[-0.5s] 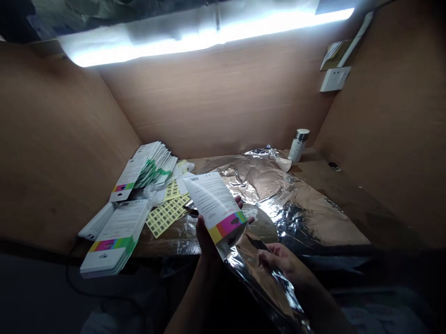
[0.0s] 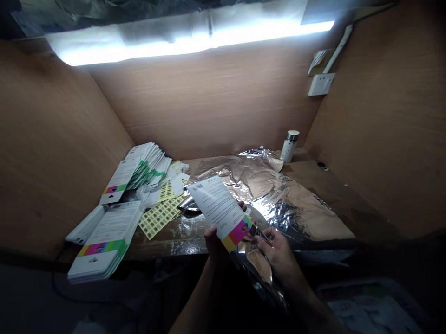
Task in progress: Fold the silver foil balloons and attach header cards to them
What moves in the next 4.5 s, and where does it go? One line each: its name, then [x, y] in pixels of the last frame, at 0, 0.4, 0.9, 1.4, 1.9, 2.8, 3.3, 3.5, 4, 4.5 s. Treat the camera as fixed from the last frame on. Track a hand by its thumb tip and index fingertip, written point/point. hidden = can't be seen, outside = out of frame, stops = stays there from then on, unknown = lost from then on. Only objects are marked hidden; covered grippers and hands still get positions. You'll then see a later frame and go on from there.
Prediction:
white card sleeve with rainbow stripe: [220, 212] [217, 208] [224, 212] [227, 227] [225, 232] [223, 223] [219, 222] stops
folded silver foil balloon: [256, 268] [240, 256] [231, 249] hidden hidden hidden hidden hidden hidden hidden
left hand: [217, 226]/[233, 201] [204, 215]/[233, 201] [208, 216]/[238, 207] [214, 209]/[210, 197] [237, 219]/[235, 204] [223, 241]/[222, 249] [223, 241]/[227, 231] [223, 239]/[225, 232] [213, 238]/[218, 227] [209, 235]/[214, 228]
right hand: [254, 235]/[258, 241] [242, 224]/[246, 223] [241, 246]/[229, 240] [218, 271]/[224, 245] [245, 261]/[232, 247] [237, 232]/[239, 227] [232, 233]/[239, 221] [232, 236]/[238, 223] [229, 233]/[225, 222] [226, 233]/[226, 234]

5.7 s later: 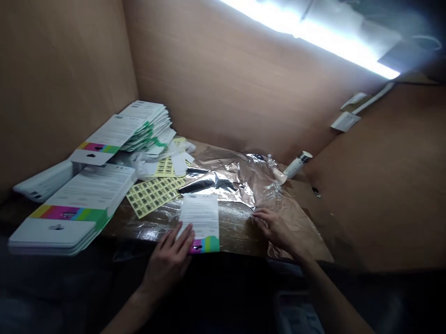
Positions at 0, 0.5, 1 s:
white card sleeve with rainbow stripe: [200, 223] [225, 236] [226, 204]
stack of flat silver foil balloons: [256, 193] [261, 186] [266, 188]
left hand: [188, 251]/[197, 235] [211, 258]/[221, 248] [210, 221]/[219, 210]
right hand: [257, 220]/[251, 218] [255, 195]/[252, 184] [250, 206]/[244, 207]

